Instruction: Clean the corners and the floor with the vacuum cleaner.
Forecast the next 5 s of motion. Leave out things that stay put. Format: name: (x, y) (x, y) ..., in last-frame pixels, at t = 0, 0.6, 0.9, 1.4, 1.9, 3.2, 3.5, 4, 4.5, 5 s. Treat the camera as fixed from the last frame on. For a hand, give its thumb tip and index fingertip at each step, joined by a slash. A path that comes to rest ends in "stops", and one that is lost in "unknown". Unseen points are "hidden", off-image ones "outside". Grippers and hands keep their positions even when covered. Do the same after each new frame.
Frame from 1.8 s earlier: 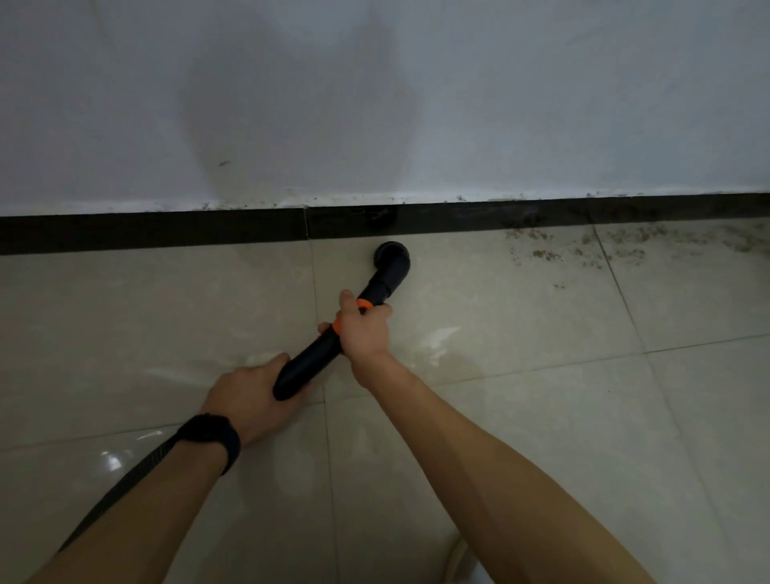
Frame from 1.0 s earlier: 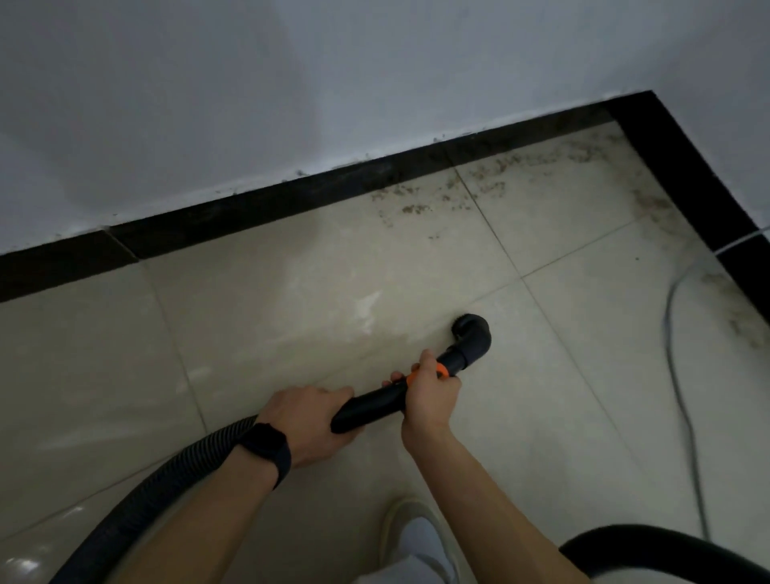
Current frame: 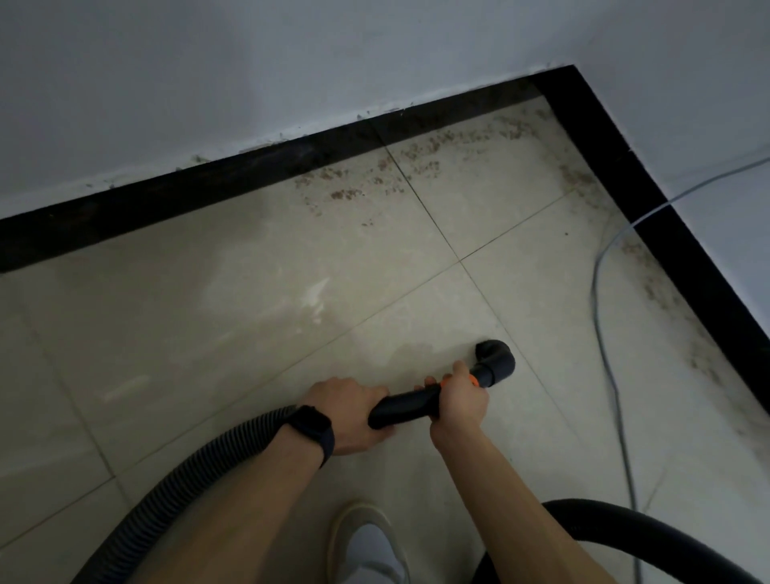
black vacuum hose with brush nozzle: (427, 401) (423, 350) (344, 305) (268, 290) (259, 268) (334, 308) (348, 289) (345, 282) (298, 270) (246, 256)
left hand: (394, 425)/(380, 409) (391, 379)/(374, 372) (313, 343)/(286, 346) (236, 337)/(203, 341) (228, 315)/(203, 318) (301, 351)/(280, 343) (320, 330)/(301, 319) (318, 326)/(299, 318) (274, 320)/(252, 317) (225, 313)/(202, 310)
right hand: (452, 365)/(451, 373) (439, 316)/(444, 325) (359, 268)/(370, 280) (280, 244)/(292, 259) (266, 224)/(279, 236) (344, 269)/(351, 278) (353, 251)/(360, 258) (352, 246)/(360, 254) (304, 232)/(317, 241) (250, 216)/(264, 224)

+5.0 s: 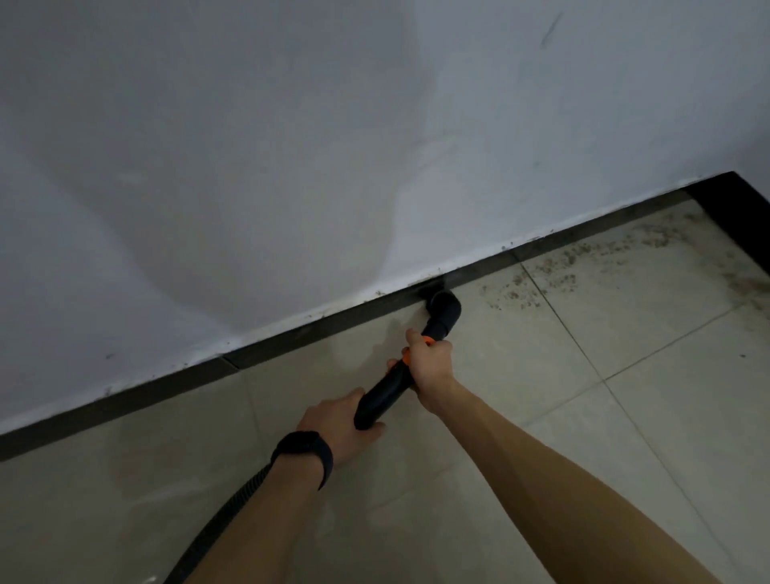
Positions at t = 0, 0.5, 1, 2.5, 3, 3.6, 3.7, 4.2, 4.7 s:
black vacuum hose with brush nozzle: (403, 371) (373, 407) hidden hidden hidden hidden hidden hidden hidden
left hand: (385, 422)/(367, 417) (309, 582)/(268, 532) unknown
right hand: (408, 335)/(417, 341) (379, 338)/(394, 366) unknown

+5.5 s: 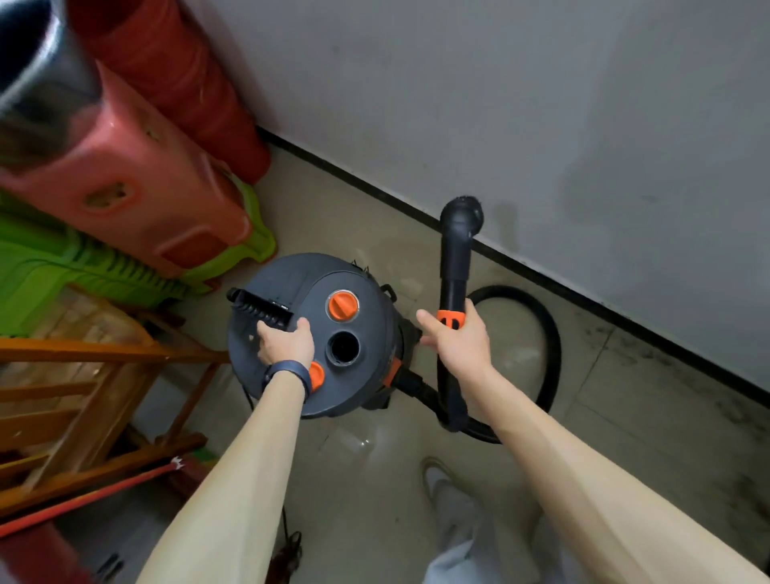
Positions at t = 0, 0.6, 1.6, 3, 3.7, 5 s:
black vacuum hose with brush nozzle: (451, 317) outside (595, 433) (555, 373) (553, 357) (557, 376)
gray vacuum cleaner canister: (318, 336) (458, 357) stops
left hand: (302, 319)/(265, 323) (673, 554)/(645, 484) (567, 457)/(563, 445) (540, 392)/(535, 388) (543, 374)/(530, 370) (534, 389)/(528, 384)
right hand: (420, 310)/(447, 296) outside (595, 417)/(602, 418) (555, 357)/(556, 366) (558, 336)/(556, 344) (565, 359)/(562, 366)

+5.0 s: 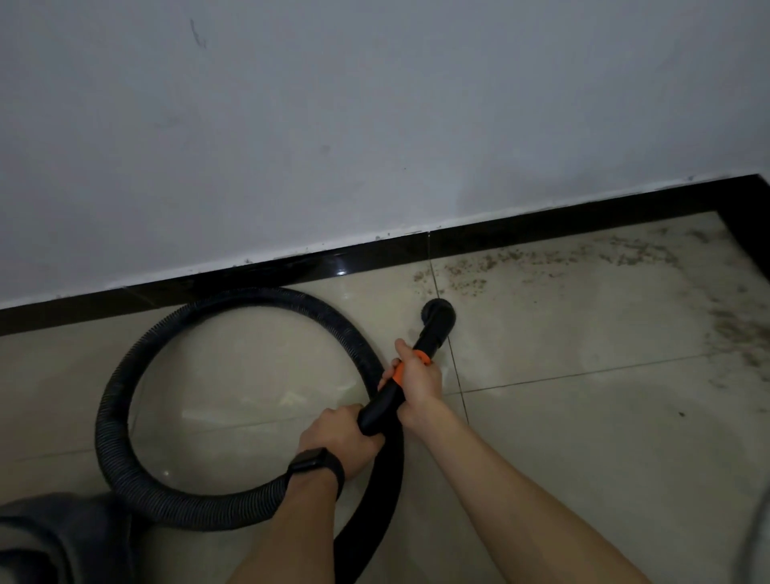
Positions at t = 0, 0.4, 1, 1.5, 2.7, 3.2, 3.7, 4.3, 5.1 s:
black vacuum hose with brush nozzle: (399, 380) (400, 368) (399, 342) (361, 343) (416, 354) (410, 336) (385, 333) (440, 375) (434, 357)
left hand: (380, 435)/(367, 433) (387, 423)/(374, 420) (392, 386)/(382, 386) (365, 392)/(356, 395) (395, 405)/(387, 404) (393, 380)/(388, 379) (387, 380)/(381, 383) (408, 427)/(400, 426) (411, 407)/(410, 403)
right hand: (390, 345)/(395, 359) (390, 338)/(397, 349) (384, 318)/(391, 322) (344, 318)/(351, 324) (403, 336)/(409, 337) (399, 310)/(404, 313) (374, 303)/(380, 310) (433, 351)/(442, 356) (425, 336)/(433, 336)

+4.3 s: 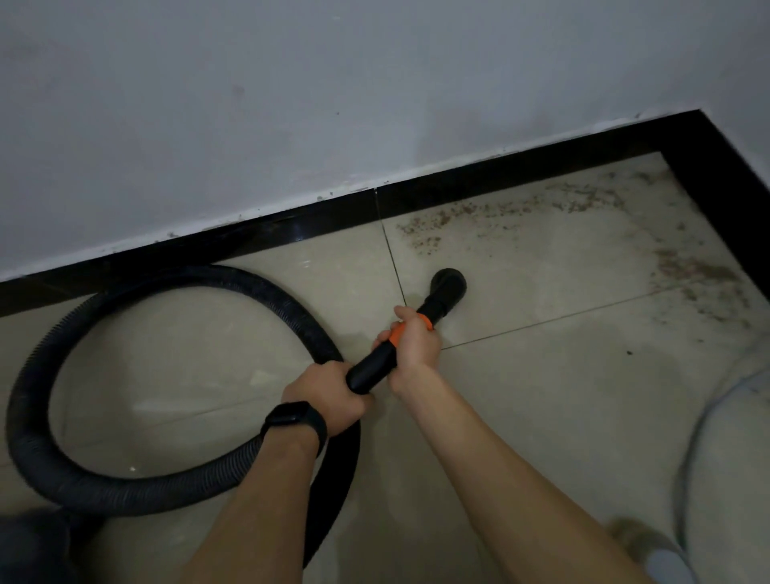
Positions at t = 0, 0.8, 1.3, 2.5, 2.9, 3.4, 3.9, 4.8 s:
black vacuum hose with brush nozzle: (395, 340) (387, 321) (384, 299) (405, 337) (420, 324) (402, 312) (402, 290) (461, 349)
left hand: (364, 396)/(355, 396) (366, 375)/(365, 371) (371, 348)/(365, 345) (375, 390)/(367, 388) (392, 379)/(386, 373) (384, 369)/(379, 368) (386, 343)/(384, 342) (430, 396)/(421, 395)
right hand: (386, 315)/(396, 319) (377, 300)/(385, 300) (372, 276)/(379, 276) (400, 315)/(408, 316) (406, 303)/(414, 302) (391, 294)/(400, 292) (390, 273)/(398, 272) (446, 321)/(450, 324)

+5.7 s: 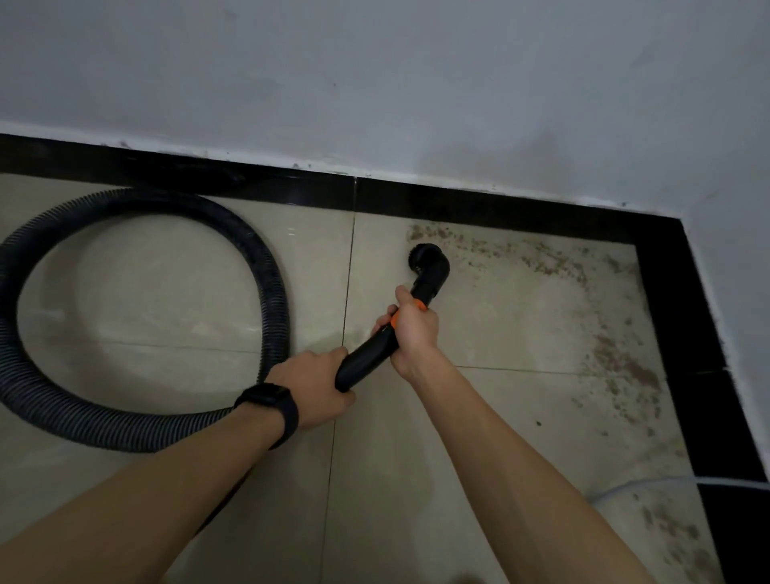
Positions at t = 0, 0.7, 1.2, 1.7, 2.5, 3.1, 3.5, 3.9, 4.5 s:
black vacuum hose with brush nozzle: (392, 331) (378, 301) (356, 280) (336, 303) (429, 351) (404, 330) (406, 310) (406, 293) (359, 281)
left hand: (349, 389)/(344, 373) (342, 350)/(334, 341) (323, 325)/(313, 318) (291, 348)/(280, 338) (368, 389)/(365, 373) (351, 373)/(346, 358) (355, 351)/(349, 338) (361, 335)/(353, 321) (322, 331)/(315, 321)
right hand: (390, 294)/(394, 305) (386, 263)/(386, 272) (362, 247)/(365, 252) (343, 264)/(348, 272) (441, 315)/(443, 327) (411, 295)/(418, 303) (409, 275)/(415, 283) (408, 259)/(415, 267) (364, 244)/(370, 252)

